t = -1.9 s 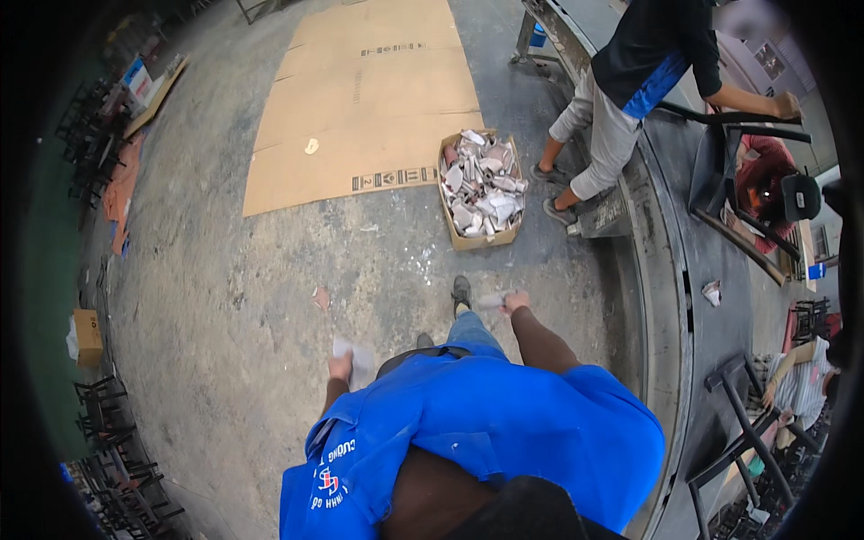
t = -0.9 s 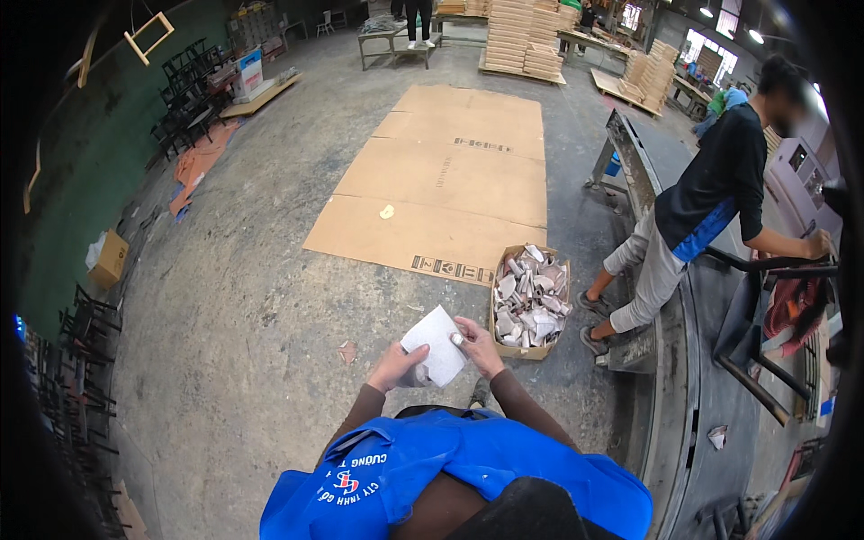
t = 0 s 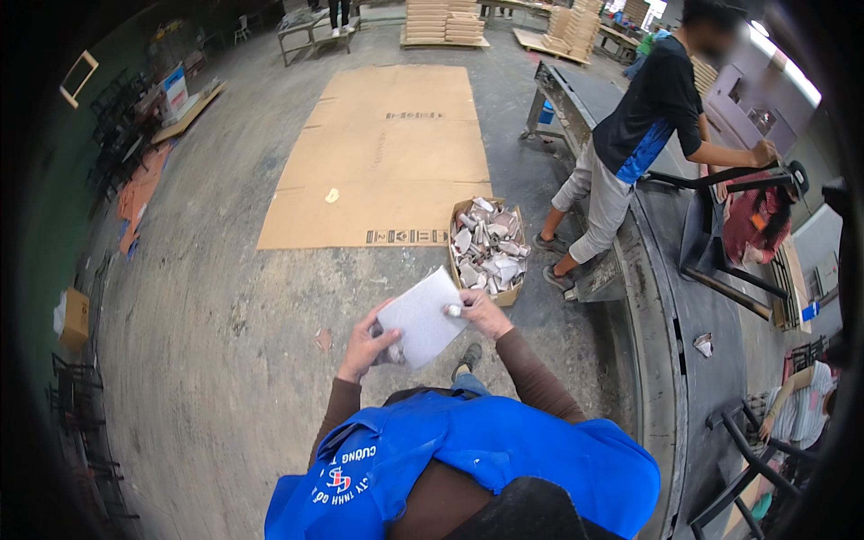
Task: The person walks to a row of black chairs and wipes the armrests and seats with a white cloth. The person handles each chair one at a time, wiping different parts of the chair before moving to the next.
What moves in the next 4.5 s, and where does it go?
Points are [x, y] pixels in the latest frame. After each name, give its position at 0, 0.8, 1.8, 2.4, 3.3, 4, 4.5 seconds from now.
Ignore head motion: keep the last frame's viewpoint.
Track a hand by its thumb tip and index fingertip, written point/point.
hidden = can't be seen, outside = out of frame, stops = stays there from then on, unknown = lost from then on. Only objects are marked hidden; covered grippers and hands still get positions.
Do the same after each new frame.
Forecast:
stack of white sandpaper sheets: [424, 317] [390, 317] [341, 284] [294, 345] [270, 355] [296, 345] [289, 352]
left hand: [399, 332]/[393, 301] [391, 311]/[386, 291] [297, 310]/[303, 295] [274, 370]/[281, 357] [258, 383]/[254, 362] [274, 366]/[268, 357] [272, 374]/[260, 365]
right hand: [445, 311]/[441, 306] [462, 283]/[460, 275] [363, 254]/[353, 252] [300, 316]/[316, 309] [311, 274]/[311, 279] [305, 319]/[287, 325] [298, 311]/[285, 314]

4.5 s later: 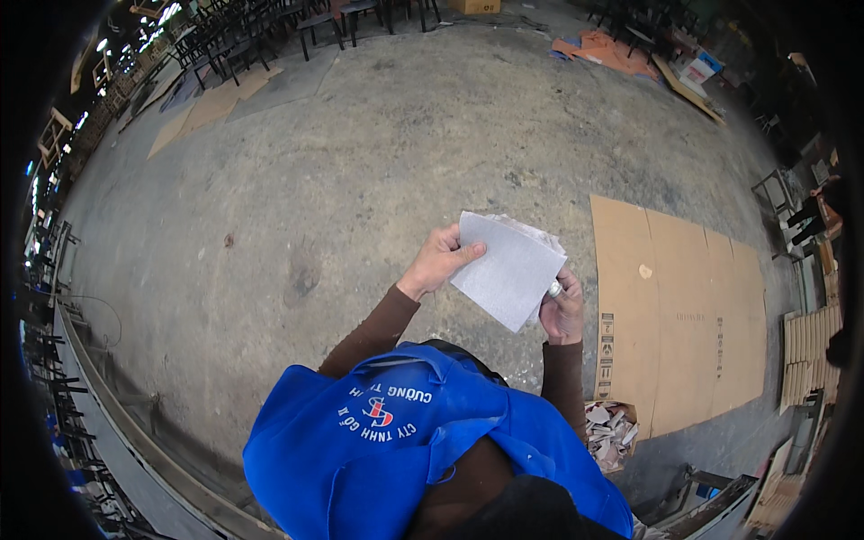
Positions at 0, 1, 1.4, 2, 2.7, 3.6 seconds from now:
stack of white sandpaper sheets: [508, 270] [501, 261] [497, 245] [526, 296] [507, 265] [338, 202]
white sandpaper sheet: hidden [570, 246] [632, 262] [608, 464] [536, 324] hidden
crumpled grey sandpaper piece: [533, 234] [526, 230] [563, 239] [600, 448] hidden hidden
left hand: [485, 252]/[491, 235] [482, 241]/[485, 217] [472, 233]/[471, 210] [514, 278]/[520, 258] [485, 256]/[488, 233] [313, 200]/[322, 194]
right hand: [550, 283]/[546, 265] [541, 272]/[549, 259] [589, 281]/[599, 276] [597, 447]/[598, 450] [527, 330]/[531, 341] [360, 166]/[333, 182]

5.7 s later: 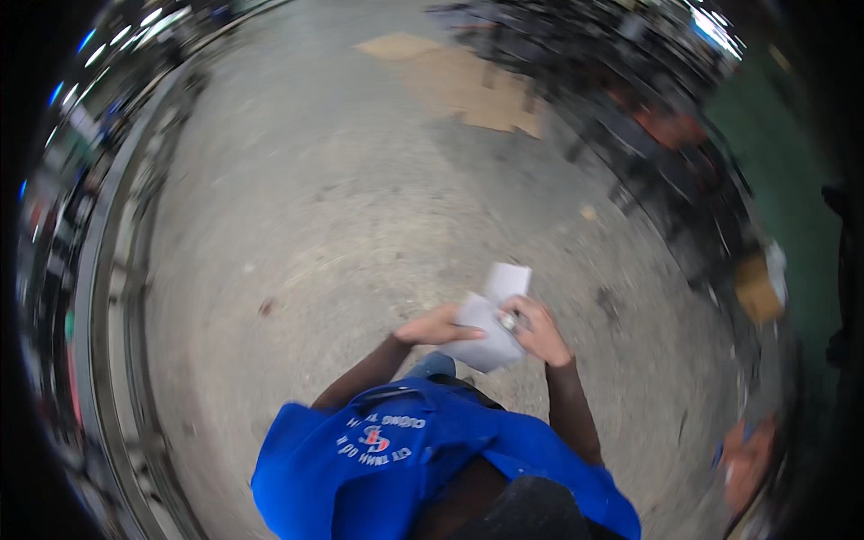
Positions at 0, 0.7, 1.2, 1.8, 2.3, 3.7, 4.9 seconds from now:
stack of white sandpaper sheets: [479, 335] [600, 180] [574, 123] [548, 74] [580, 53] [657, 62] [679, 67]
white sandpaper sheet: [508, 283] [610, 167] [581, 132] [554, 82] [596, 73] [657, 117] hidden
left hand: [476, 341]/[483, 329] [596, 179]/[595, 178] [581, 128]/[576, 123] [552, 73]/[546, 72] [577, 53]/[581, 49] [655, 60]/[656, 63] [679, 67]/[679, 69]
right hand: [509, 319]/[505, 312] [607, 193]/[609, 190] [580, 139]/[579, 137] [556, 84]/[552, 85] [597, 72]/[593, 73] [651, 113]/[654, 117] [687, 127]/[686, 129]

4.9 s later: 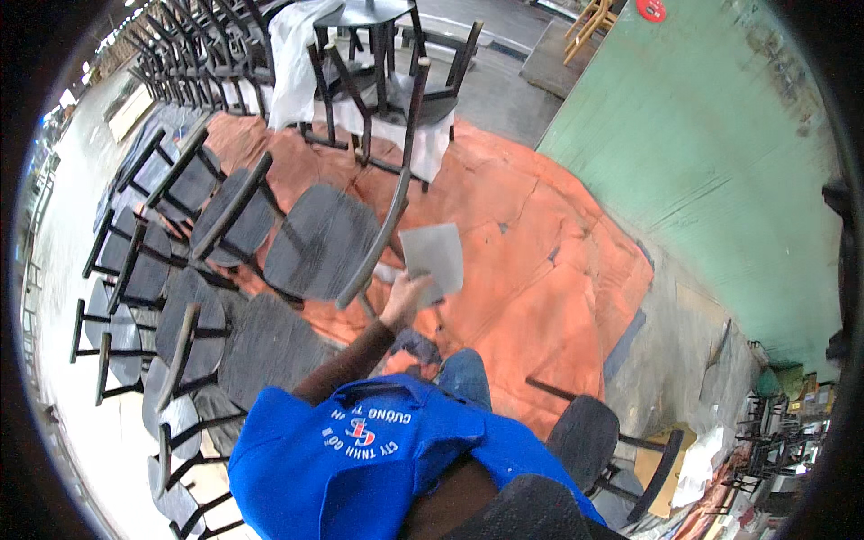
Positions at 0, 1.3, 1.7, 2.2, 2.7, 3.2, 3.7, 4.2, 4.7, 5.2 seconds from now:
stack of white sandpaper sheets: [432, 261] [359, 9] [353, 14] [353, 14] [353, 14] hidden hidden hidden hidden hidden
white sandpaper sheet: hidden hidden hidden [457, 152] [401, 218] [382, 274] [358, 325] [371, 309] [392, 220] [382, 238]
left hand: [429, 278]/[432, 270] [379, 21]/[370, 4] [373, 65]/[353, 61] [443, 262]/[443, 267] [581, 336]/[578, 330] [510, 337]/[505, 335] [491, 338]/[488, 333] [498, 347]/[496, 342] [392, 316]/[383, 333] [367, 305]/[345, 327]
right hand: [504, 408]/[505, 403] [519, 192]/[520, 192] [520, 173]/[518, 171] [459, 153]/[447, 158] [400, 219]/[380, 224] [381, 272]/[363, 283] [362, 319]/[344, 330] [374, 305]/[357, 314] [397, 224]/[383, 237] [385, 248]/[374, 262]

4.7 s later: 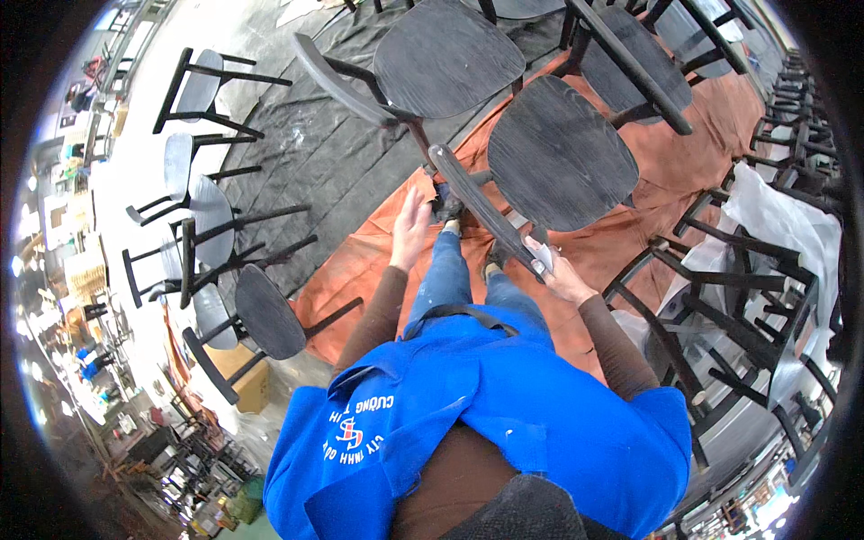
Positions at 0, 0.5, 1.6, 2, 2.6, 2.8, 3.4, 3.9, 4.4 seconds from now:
white sandpaper sheet: [539, 254] [516, 234] [559, 269] [509, 236] [565, 276] [488, 215] [460, 194] [575, 282] [595, 290]
left hand: [422, 208]/[414, 190] [444, 184]/[431, 150] [439, 184]/[440, 144] [436, 180]/[439, 140] [437, 180]/[444, 143] [435, 179]/[443, 143] [431, 177]/[440, 142] [474, 236]/[492, 211] [477, 229]/[497, 214]
right hand: [529, 258]/[524, 235] [501, 232]/[494, 211] [539, 268]/[538, 263] [506, 248]/[506, 240] [548, 274]/[544, 271] [486, 227]/[487, 221] [473, 222]/[468, 200] [575, 280]/[567, 282] [588, 286]/[584, 296]

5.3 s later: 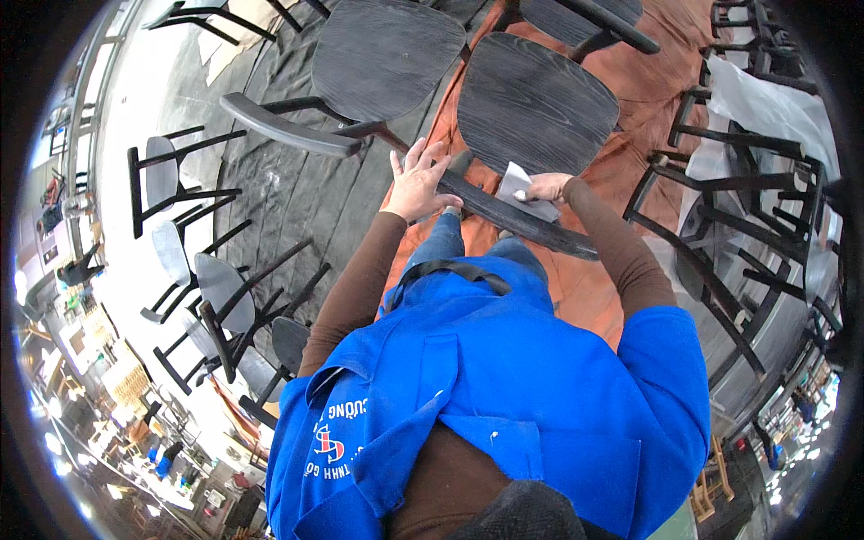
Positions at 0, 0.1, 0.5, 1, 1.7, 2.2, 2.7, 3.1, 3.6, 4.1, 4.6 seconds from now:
white sandpaper sheet: [521, 189] [488, 172] [495, 174] [503, 178] [574, 222] [587, 222] [592, 231] [622, 235] [401, 168] [401, 155] [401, 175]
left hand: [457, 206]/[448, 158] [456, 207]/[447, 160] [457, 208]/[450, 163] [451, 205]/[449, 162] [461, 212]/[454, 173] [460, 210]/[452, 171] [458, 210]/[453, 172] [462, 200]/[440, 153] [367, 231]/[357, 226] [390, 226]/[389, 222] [375, 243]/[378, 236]
right hand: [500, 194]/[492, 190] [495, 191]/[487, 187] [500, 189]/[493, 185] [510, 188]/[504, 184] [591, 218]/[576, 217] [594, 212]/[580, 210] [594, 230]/[585, 230] [601, 253]/[603, 226] [407, 181]/[391, 159] [406, 178]/[410, 163] [419, 169]/[424, 166]

